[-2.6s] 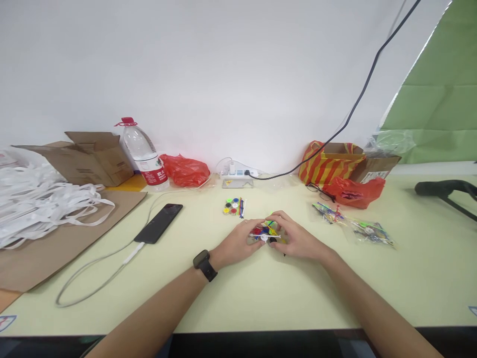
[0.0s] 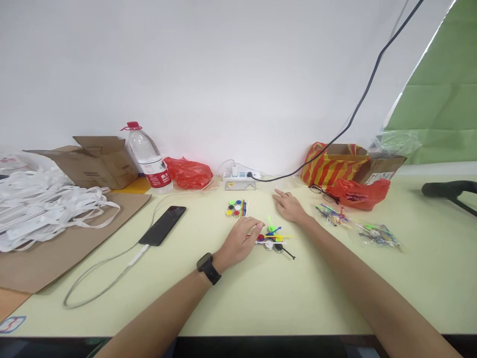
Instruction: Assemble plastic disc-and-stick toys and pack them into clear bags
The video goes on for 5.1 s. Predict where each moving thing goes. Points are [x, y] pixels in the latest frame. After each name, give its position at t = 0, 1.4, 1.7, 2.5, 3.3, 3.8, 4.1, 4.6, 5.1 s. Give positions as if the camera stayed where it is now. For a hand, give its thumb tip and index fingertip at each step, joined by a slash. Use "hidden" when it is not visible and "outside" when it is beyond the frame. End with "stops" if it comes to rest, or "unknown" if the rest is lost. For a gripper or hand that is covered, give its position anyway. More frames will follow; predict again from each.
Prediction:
clear plastic bag: [282, 187] [293, 195] [291, 190] [272, 199] [299, 212] [293, 218] [275, 194] [265, 182] [259, 183]
left hand: [262, 225]/[266, 231] [267, 179]/[266, 180] [263, 172]/[261, 173] [263, 177]/[262, 172] [266, 173]/[263, 175] [265, 177]/[263, 180] [256, 163]/[262, 163] [260, 179]/[256, 186] [263, 176]/[266, 184]
right hand: [277, 204]/[271, 199] [279, 163]/[274, 169] [272, 177]/[268, 172] [270, 188]/[268, 172] [278, 183]/[278, 186] [284, 196]/[277, 199] [270, 177]/[272, 183] [267, 173]/[269, 187] [271, 181]/[259, 184]

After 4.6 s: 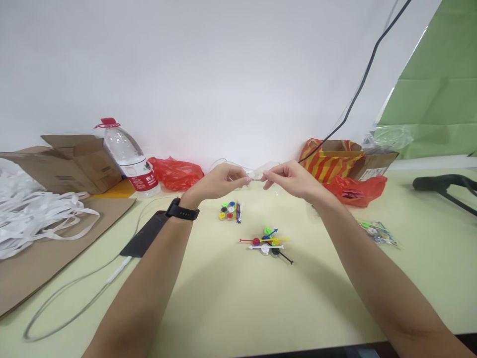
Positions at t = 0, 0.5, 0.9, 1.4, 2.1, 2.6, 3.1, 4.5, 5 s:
clear plastic bag: [259, 183] [253, 185] [252, 188] [244, 177] [233, 173] [231, 169] [233, 168] [246, 177] [244, 178]
green disc-and-stick toy: [267, 232] [267, 232] [267, 232] [267, 232] [267, 232] [267, 232] [261, 210] hidden hidden
left hand: [254, 180]/[250, 188] [258, 177]/[260, 185] [260, 175]/[260, 187] [271, 211]/[283, 172] [239, 188]/[237, 165] [237, 189]/[236, 166] [238, 187]/[237, 165] [244, 190]/[251, 167] [245, 190]/[253, 166]
right hand: [262, 174]/[264, 188] [267, 183]/[253, 186] [279, 185]/[242, 186] [276, 158]/[253, 179] [266, 197]/[267, 198] [261, 210]/[260, 210] [258, 203]/[258, 204] [272, 234]/[271, 229] [271, 244]/[264, 241]

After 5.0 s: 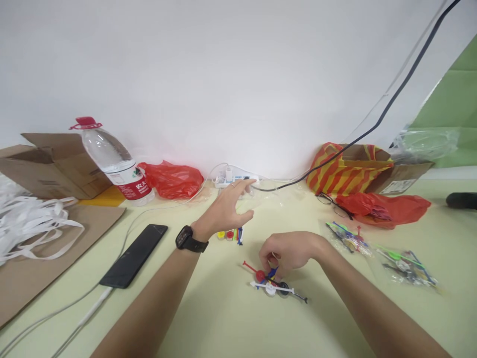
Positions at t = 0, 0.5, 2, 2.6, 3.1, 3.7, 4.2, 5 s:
clear plastic bag: [250, 197] [253, 198] [260, 200] [263, 204] [291, 220] [248, 189] [265, 216] [274, 217]
yellow disc-and-stick toy: [285, 269] [284, 268] [288, 190] [258, 209] [288, 232] [254, 200] [270, 228] [277, 228]
blue disc-and-stick toy: [272, 272] [271, 273] [271, 273] [271, 273] [271, 273] [271, 273] [283, 260] [297, 192]
red disc-and-stick toy: [260, 275] [260, 275] [260, 275] [260, 275] [260, 275] [260, 275] [264, 254] [261, 259]
left hand: [250, 211]/[261, 183] [252, 212]/[262, 184] [256, 218]/[270, 185] [269, 218]/[272, 183] [295, 250]/[298, 232] [270, 206]/[268, 198] [282, 240]/[279, 218] [289, 236]/[283, 220]
right hand: [281, 282]/[272, 275] [294, 273]/[282, 260] [289, 189]/[284, 186] [284, 206]/[284, 206] [293, 190]/[289, 194] [283, 256]/[275, 252] [291, 265]/[278, 259] [295, 190]/[297, 190]

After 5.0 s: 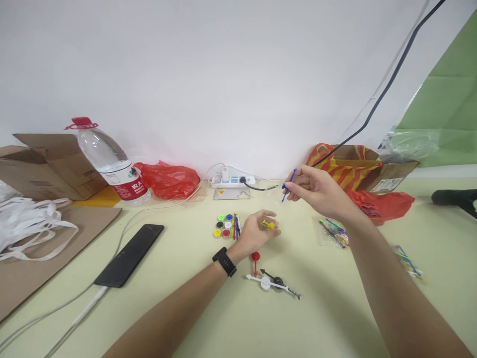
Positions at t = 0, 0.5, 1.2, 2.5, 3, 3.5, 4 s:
clear plastic bag: [268, 215] [263, 212] [263, 215] [275, 220] [269, 212] [268, 216] [267, 226]
blue disc-and-stick toy: [286, 188] [279, 183] hidden [280, 228] hidden hidden hidden
red disc-and-stick toy: [256, 257] [256, 257] [256, 257] [283, 194] [267, 210] [266, 222] hidden
white disc-and-stick toy: [265, 283] [265, 283] [265, 283] [265, 283] [265, 283] [262, 282] [259, 227]
left hand: [282, 233]/[277, 218] [271, 227]/[268, 214] [278, 231]/[275, 216] [290, 242]/[282, 224] [284, 231]/[275, 212] [280, 234]/[275, 219] [282, 235]/[274, 227]
right hand: [285, 186]/[288, 187] [280, 182]/[281, 185] [271, 224]/[271, 230] [284, 189]/[287, 199] [285, 194]/[288, 203] [269, 288]/[272, 284] [259, 223]/[265, 232]

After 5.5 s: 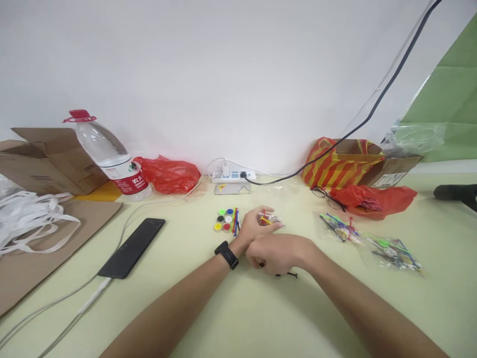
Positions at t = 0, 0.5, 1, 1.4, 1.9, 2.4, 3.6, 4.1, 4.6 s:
clear plastic bag: [269, 211] [271, 214] [271, 215] [271, 212] [272, 225] [268, 230] [265, 225] [261, 246] [267, 267]
green disc-and-stick toy: hidden hidden hidden hidden hidden [273, 240] hidden [258, 266] [265, 294]
yellow disc-and-stick toy: [266, 221] [267, 223] [267, 224] [266, 219] [269, 236] [265, 239] hidden [254, 258] [262, 283]
blue disc-and-stick toy: hidden hidden hidden hidden hidden hidden hidden [265, 264] [272, 289]
red disc-and-stick toy: [265, 217] [266, 220] [266, 220] [265, 224] [264, 229] [261, 233] [254, 225] [251, 250] [253, 275]
white disc-and-stick toy: [272, 218] [273, 220] hidden hidden hidden hidden hidden hidden [264, 271]
black disc-and-stick toy: [278, 271] [279, 186] [273, 213] [270, 209] [269, 215] [266, 222] [271, 228] [269, 252] [276, 275]
left hand: [282, 227]/[275, 213] [286, 229]/[279, 214] [288, 228]/[280, 218] [282, 225]/[278, 210] [282, 229]/[279, 216] [276, 216]/[275, 215] [258, 217]/[254, 219] [258, 230]/[251, 208] [260, 243]/[257, 247]
right hand: [272, 267]/[264, 275] [282, 178]/[282, 178] [276, 195]/[274, 193] [291, 175]/[291, 175] [287, 185]/[290, 190] [270, 203]/[269, 208] [275, 214]/[280, 217] [276, 234]/[280, 232] [273, 246]/[272, 248]

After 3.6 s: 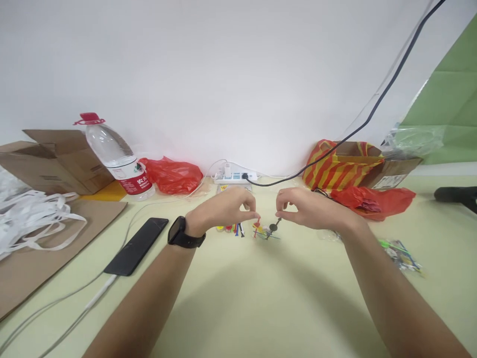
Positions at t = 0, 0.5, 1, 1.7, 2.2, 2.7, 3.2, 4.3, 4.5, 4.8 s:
clear plastic bag: [267, 225] [263, 245] [269, 266] [271, 276] [269, 274] [270, 278] [273, 284] [271, 274] stops
green disc-and-stick toy: hidden [260, 265] [267, 292] [268, 299] [266, 296] [266, 303] [270, 308] [267, 292] [268, 294] [269, 296]
yellow disc-and-stick toy: hidden [256, 257] [264, 282] [264, 293] [271, 300] [272, 304] [278, 312] [263, 280] [263, 282] [264, 284]
blue disc-and-stick toy: hidden [267, 263] [274, 288] [277, 297] [273, 293] [274, 300] [278, 304] [274, 289] [275, 291] [276, 293]
red disc-and-stick toy: [256, 225] [253, 249] [255, 274] [258, 282] [255, 278] [256, 283] [260, 289] [257, 272] [257, 274] [257, 277]
white disc-and-stick toy: hidden hidden [267, 271] [269, 278] [267, 276] [267, 283] [270, 288] [268, 273] [269, 275] [269, 278]
black disc-and-stick toy: [273, 228] [271, 251] [277, 273] [280, 280] [277, 278] [278, 284] [282, 288] [279, 275] [280, 277] [280, 279]
left hand: [260, 217]/[256, 219] [260, 229]/[254, 208] [262, 242]/[259, 246] [256, 242]/[257, 238] [246, 235]/[253, 240] [264, 247]/[263, 244] [266, 251]/[264, 249] [256, 244]/[256, 243] [260, 247]/[257, 243] [262, 250]/[260, 240]
right hand: [277, 214]/[282, 217] [278, 234]/[281, 231] [275, 245]/[274, 247] [281, 243]/[273, 239] [285, 244]/[277, 247] [286, 240]/[280, 242] [272, 251]/[270, 259] [285, 244]/[278, 243] [281, 243]/[276, 240] [275, 248]/[275, 253]

